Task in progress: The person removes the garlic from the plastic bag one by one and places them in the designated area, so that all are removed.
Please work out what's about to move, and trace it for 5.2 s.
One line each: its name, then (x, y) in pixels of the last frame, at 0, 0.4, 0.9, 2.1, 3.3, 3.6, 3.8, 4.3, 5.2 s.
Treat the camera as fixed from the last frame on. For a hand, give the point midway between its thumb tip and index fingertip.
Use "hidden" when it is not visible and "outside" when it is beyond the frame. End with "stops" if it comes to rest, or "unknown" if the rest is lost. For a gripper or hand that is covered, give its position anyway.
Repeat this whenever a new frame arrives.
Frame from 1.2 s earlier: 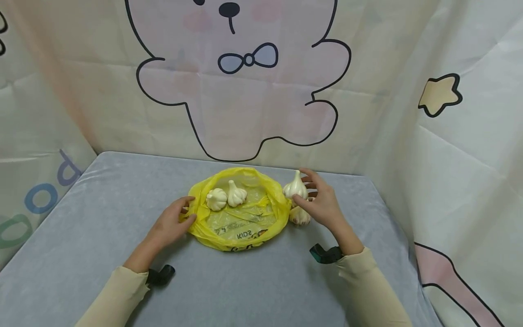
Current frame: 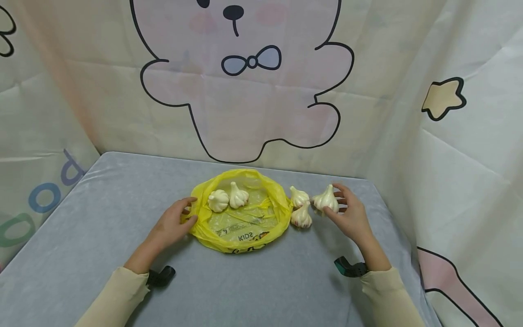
white garlic bulb: (327, 201) (325, 205) (324, 211) (321, 213) (323, 219) stops
right hand: (332, 196) (331, 203) (328, 207) (324, 210) (321, 201) (313, 195) (306, 191) (290, 185) (258, 185)

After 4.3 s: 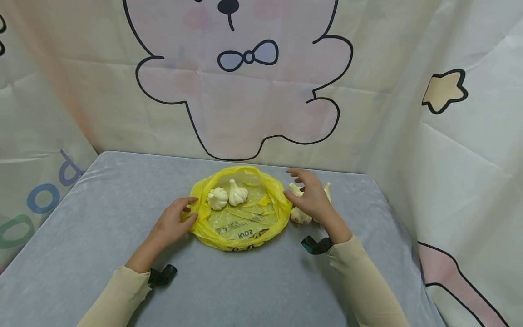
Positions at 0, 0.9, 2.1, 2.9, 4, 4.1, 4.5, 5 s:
white garlic bulb: (237, 194) (237, 194) (237, 194) (236, 194) (241, 194) (242, 195) (248, 198) (258, 202)
right hand: (289, 182) (257, 183) (234, 188) (233, 191) (239, 189) (240, 189) (245, 192) (256, 196)

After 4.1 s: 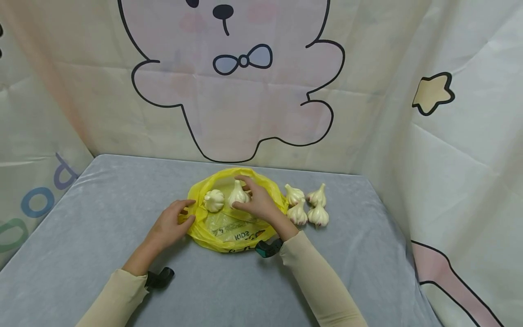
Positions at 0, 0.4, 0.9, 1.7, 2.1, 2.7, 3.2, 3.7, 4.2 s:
white garlic bulb: (238, 196) (244, 199) (254, 203) (271, 205) (278, 203) (287, 202) (292, 215) (293, 223) (293, 227)
right hand: (236, 191) (241, 193) (251, 197) (271, 199) (280, 198) (290, 196) (295, 210) (296, 219) (294, 223)

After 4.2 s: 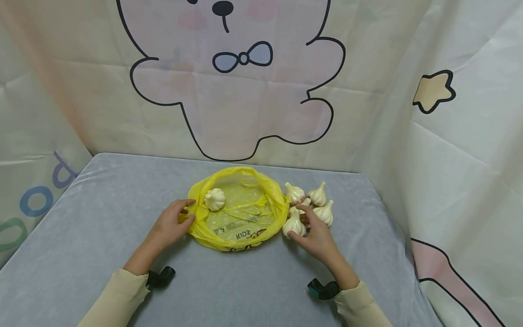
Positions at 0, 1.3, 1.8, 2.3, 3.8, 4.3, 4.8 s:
right hand: (295, 221) (284, 206) (267, 199) (247, 196) (213, 196) (210, 198) (208, 198)

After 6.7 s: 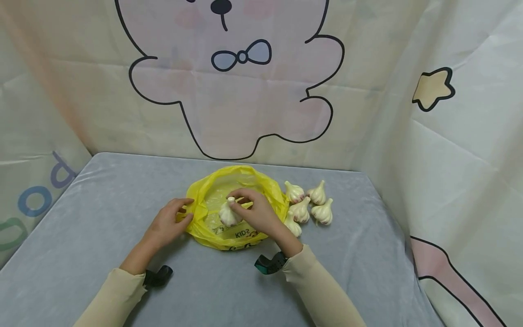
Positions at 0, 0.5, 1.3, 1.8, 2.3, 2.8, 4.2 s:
white garlic bulb: (230, 213) (242, 210) (267, 203) (287, 199) (301, 207) (310, 215) (311, 230)
right hand: (231, 202) (244, 199) (271, 191) (294, 188) (309, 195) (319, 205) (318, 221)

